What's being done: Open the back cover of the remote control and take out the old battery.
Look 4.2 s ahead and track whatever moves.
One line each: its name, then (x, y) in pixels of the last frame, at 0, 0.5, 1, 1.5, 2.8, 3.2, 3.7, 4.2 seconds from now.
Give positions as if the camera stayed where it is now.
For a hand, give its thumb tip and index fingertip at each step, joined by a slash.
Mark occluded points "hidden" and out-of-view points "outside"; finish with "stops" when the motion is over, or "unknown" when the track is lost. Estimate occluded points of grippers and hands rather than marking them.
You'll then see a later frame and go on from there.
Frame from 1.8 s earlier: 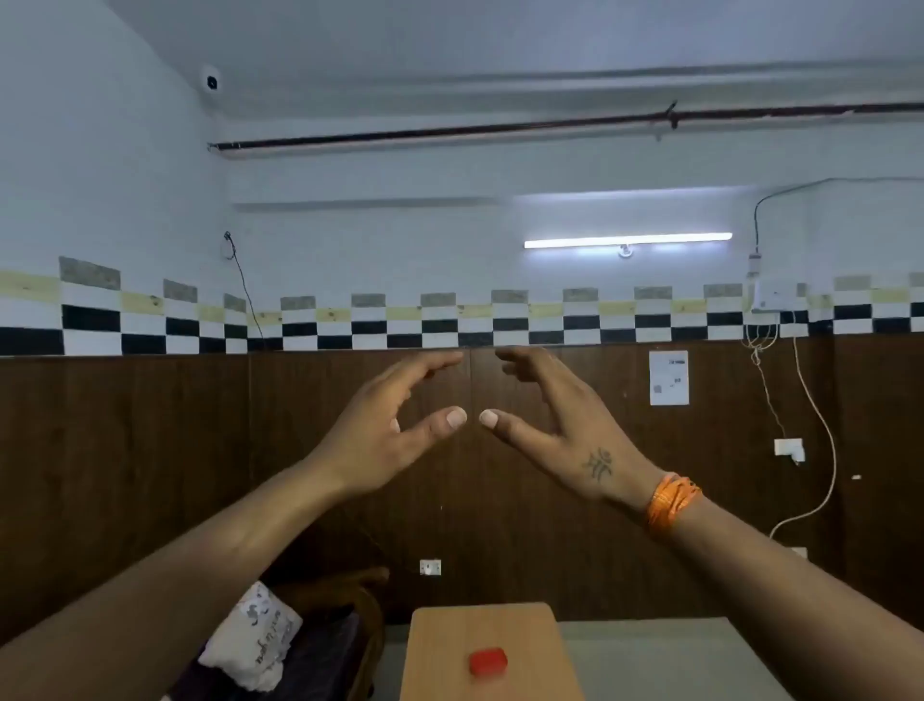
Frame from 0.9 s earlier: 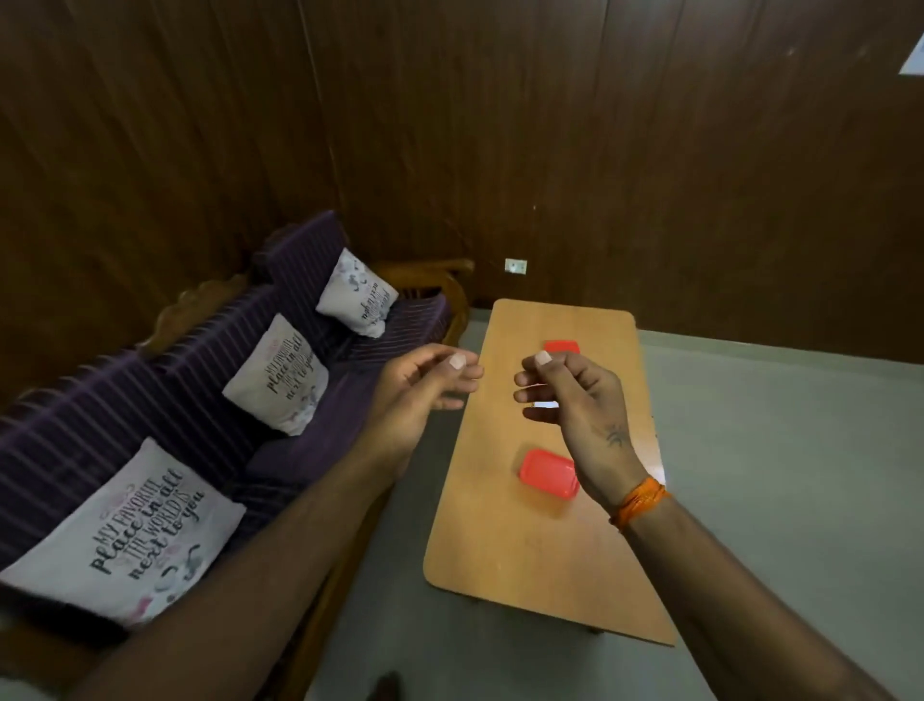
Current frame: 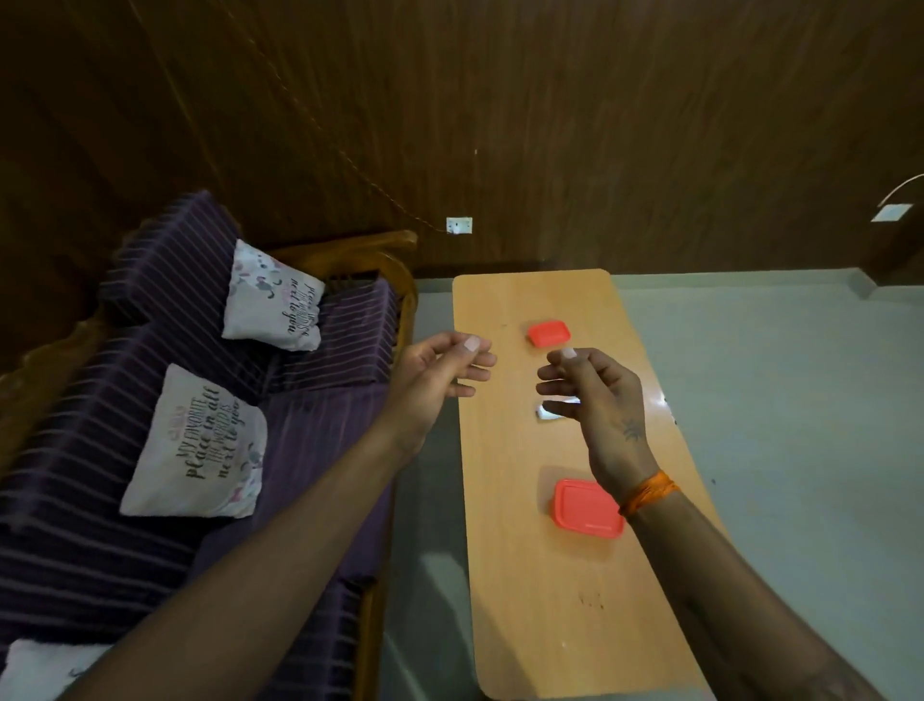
white remote control: (554, 411) (554, 411) (554, 411) (554, 411) (554, 411) (559, 405) (545, 400) (515, 399)
white battery cover: hidden (549, 409) (549, 409) (549, 409) (549, 409) (546, 409) (535, 405) (501, 404)
left hand: (471, 339)/(484, 346) (550, 255)/(557, 269) (576, 224)/(582, 237) (599, 257)/(603, 269) (555, 381)/(560, 383) (542, 382)/(546, 386) (527, 386)/(531, 389) (510, 394)/(512, 401)
right hand: (570, 352)/(549, 364) (606, 280)/(591, 292) (630, 268)/(618, 277) (650, 298)/(637, 299) (567, 405)/(563, 405) (548, 398)/(558, 412) (528, 397)/(537, 409) (501, 392)/(510, 406)

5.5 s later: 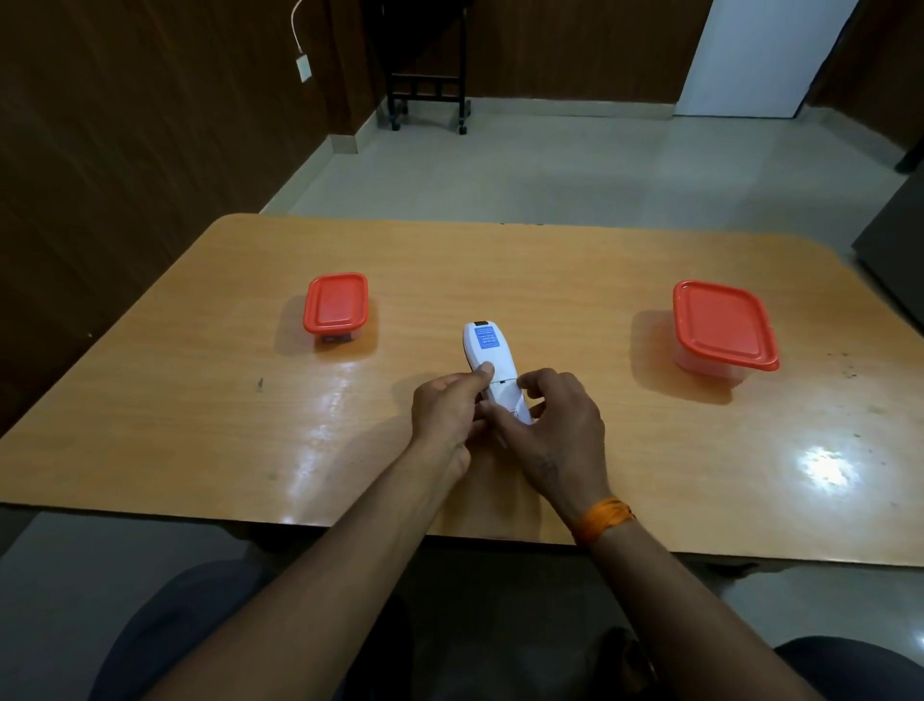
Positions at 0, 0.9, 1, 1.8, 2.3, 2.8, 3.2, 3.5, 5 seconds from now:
white remote control: (495, 371) (503, 400) (503, 399) (499, 394) (503, 394) (501, 394) (502, 394) (498, 400) (496, 399)
white battery cover: (511, 402) (574, 403) (578, 401) (582, 409) stops
red battery: hidden (512, 422) (512, 420) (498, 417) (504, 417) (500, 417) (503, 410) (487, 395) hidden
left hand: (492, 370)/(491, 380) (501, 382)/(492, 401) (501, 382)/(493, 399) (485, 401)/(485, 392) (486, 405)/(496, 399) (475, 394)/(491, 398) (502, 405)/(489, 393) (484, 404)/(491, 388) (480, 411)/(490, 384)
right hand: (490, 396)/(522, 385) (556, 407)/(592, 400) (556, 392)/(585, 387) (491, 418)/(517, 418) (495, 427)/(509, 420) (494, 426)/(511, 429) (492, 427)/(510, 424) (511, 412)/(522, 396) (508, 426)/(505, 424)

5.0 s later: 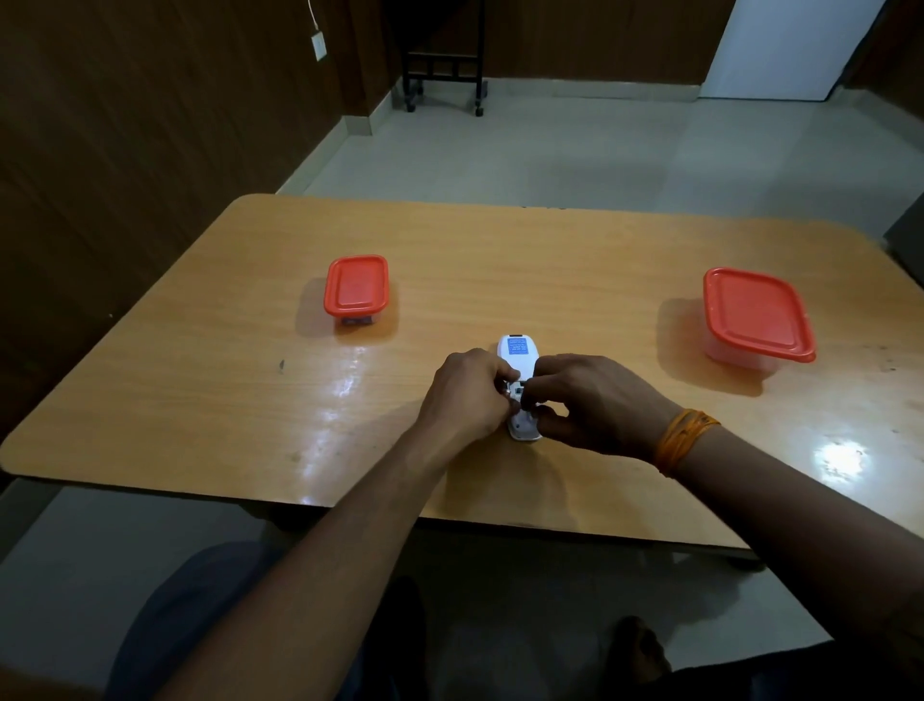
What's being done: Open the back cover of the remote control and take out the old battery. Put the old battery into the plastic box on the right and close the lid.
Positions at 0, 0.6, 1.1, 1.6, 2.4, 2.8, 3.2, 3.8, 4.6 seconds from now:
red battery: hidden (500, 385) (561, 381) hidden hidden (688, 431) stops
red battery: hidden (526, 399) (609, 394) (724, 430) (725, 439) stops
large clear plastic box: (752, 334) (752, 334) (752, 334) (752, 334) (752, 334) (753, 331) (724, 346) (715, 346) (713, 333)
large red lid: (758, 314) (758, 314) (758, 314) (758, 314) (758, 314) (761, 310) (755, 319) (752, 307) (875, 304)
left hand: (503, 397)/(513, 370) (509, 404)/(512, 373) (568, 392)/(563, 381) (688, 423)/(682, 420) (735, 388)/(713, 361) (747, 365)/(717, 319) (751, 377)/(670, 291) (760, 368)/(687, 299) (724, 372)/(658, 301)
right hand: (533, 413)/(530, 410) (527, 401)/(538, 394) (611, 398)/(616, 413) (734, 439)/(734, 440) (790, 395)/(799, 399) (807, 385)/(801, 336) (755, 354)/(767, 340) (778, 325)/(768, 326) (892, 333)/(873, 354)

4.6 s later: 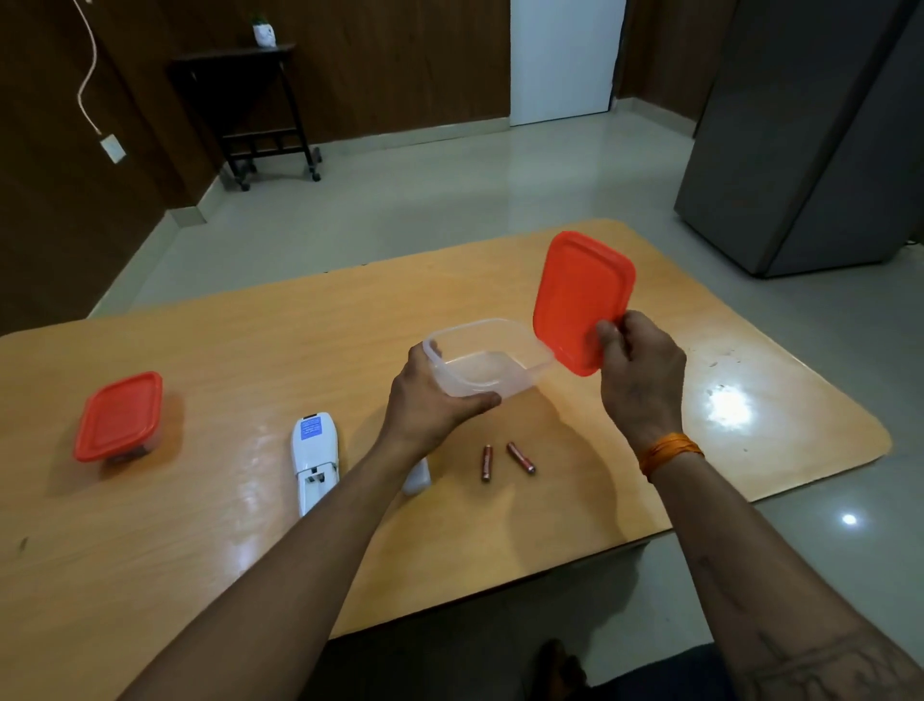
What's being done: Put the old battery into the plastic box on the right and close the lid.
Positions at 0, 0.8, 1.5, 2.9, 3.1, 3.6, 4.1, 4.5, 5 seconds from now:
red battery: (487, 463) (487, 463) (497, 456) hidden (463, 374) (463, 374) hidden hidden hidden
red battery: (521, 458) (521, 458) (512, 451) hidden (502, 362) (502, 362) hidden hidden hidden
large clear plastic box: (488, 358) (488, 358) (480, 369) (480, 369) (480, 369) (480, 369) (480, 369) (480, 369) (471, 378)
large red lid: (583, 302) (601, 410) (598, 415) (598, 415) (596, 412) (618, 412) (567, 371) (497, 341) (478, 350)
left hand: (499, 395)/(435, 341) (503, 394)/(412, 338) (498, 453)/(478, 462) (520, 355)/(524, 366) (576, 406)/(554, 393) (587, 405)/(568, 398) (530, 352)/(531, 343) (451, 315)/(452, 306) (445, 333)/(442, 327)
right hand: (608, 322)/(606, 342) (632, 391)/(647, 384) (508, 445)/(530, 452) (569, 357)/(576, 375) (611, 401)/(632, 399) (635, 393)/(645, 409) (589, 357)/(590, 371) (529, 349)/(546, 358) (498, 353)/(519, 371)

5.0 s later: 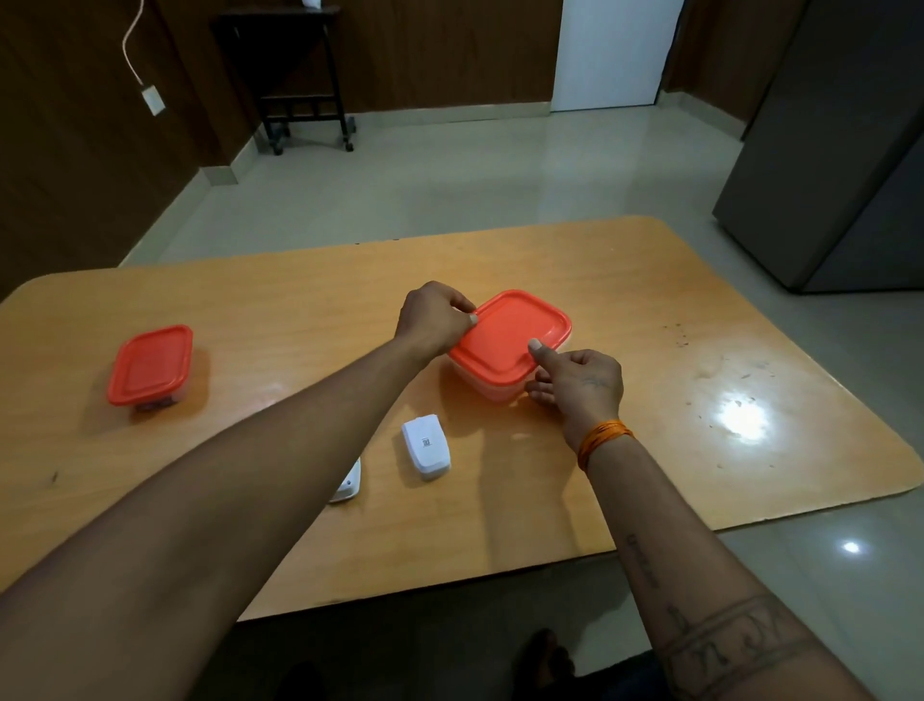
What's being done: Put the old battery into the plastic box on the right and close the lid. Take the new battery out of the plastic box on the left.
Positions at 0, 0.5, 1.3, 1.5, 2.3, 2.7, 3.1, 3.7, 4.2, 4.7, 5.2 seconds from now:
large clear plastic box: (502, 364) (505, 363) (488, 359) (482, 356) (497, 401) (525, 381) (561, 309) (647, 251) (647, 230) stops
large red lid: (510, 337) (508, 344) (489, 344) (483, 344) (497, 390) (527, 364) (561, 294) (646, 233) (648, 214) (641, 210) (641, 210)
left hand: (475, 317)/(472, 310) (470, 328)/(466, 337) (445, 299)/(457, 362) (439, 300)/(453, 360) (483, 288)/(472, 349) (475, 357)/(470, 393) (525, 306)/(522, 320) (637, 250)/(629, 252) (642, 231)/(632, 231) (617, 238)/(620, 234) (419, 322)/(435, 314)
right hand: (528, 341)/(547, 362) (536, 354)/(543, 367) (533, 321)/(509, 376) (528, 317)/(506, 368) (544, 309)/(527, 378) (587, 313)/(571, 356) (609, 315)/(613, 303) (692, 243)/(691, 234) (693, 225)/(695, 218) (678, 235)/(667, 238) (505, 325)/(489, 331)

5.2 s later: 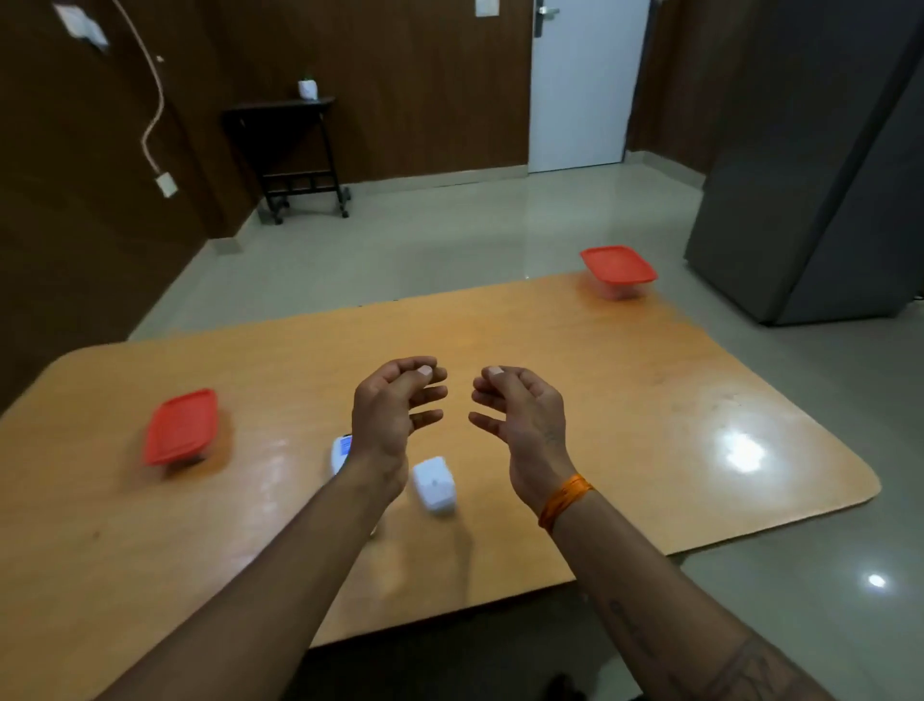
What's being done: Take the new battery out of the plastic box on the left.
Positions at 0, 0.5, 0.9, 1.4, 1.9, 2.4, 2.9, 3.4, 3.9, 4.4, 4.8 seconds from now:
small clear plastic box: (185, 438) (185, 438) (179, 440) (192, 435) (231, 467) (269, 472) (247, 480) (232, 487) (170, 509) (178, 525) (178, 525)
small red lid: (182, 426) (182, 426) (178, 426) (192, 422) (241, 444) (277, 452) (249, 454) (276, 439) (293, 439) (276, 460) (229, 459)
blue battery: hidden hidden hidden hidden hidden hidden hidden (238, 481) (175, 500) (175, 514) (175, 514)
blue battery: hidden hidden hidden hidden hidden hidden hidden (270, 486) (213, 487) stops
left hand: (423, 375)/(436, 367) (193, 461)/(201, 449) (128, 491)/(135, 464) (148, 487)/(157, 453) (190, 452)/(228, 447) (288, 477)/(250, 450) (286, 488)/(232, 449) (257, 510)/(204, 465) (199, 527)/(101, 499) (131, 534)/(146, 535) (153, 531)/(162, 525)
right hand: (496, 373)/(482, 379) (265, 460)/(258, 456) (180, 460)/(213, 412) (196, 458)/(213, 438) (302, 472)/(287, 454) (302, 468)/(293, 444) (261, 466)/(268, 456) (283, 435)/(283, 438) (296, 391)/(309, 391) (289, 429)/(296, 423) (215, 462)/(218, 449)

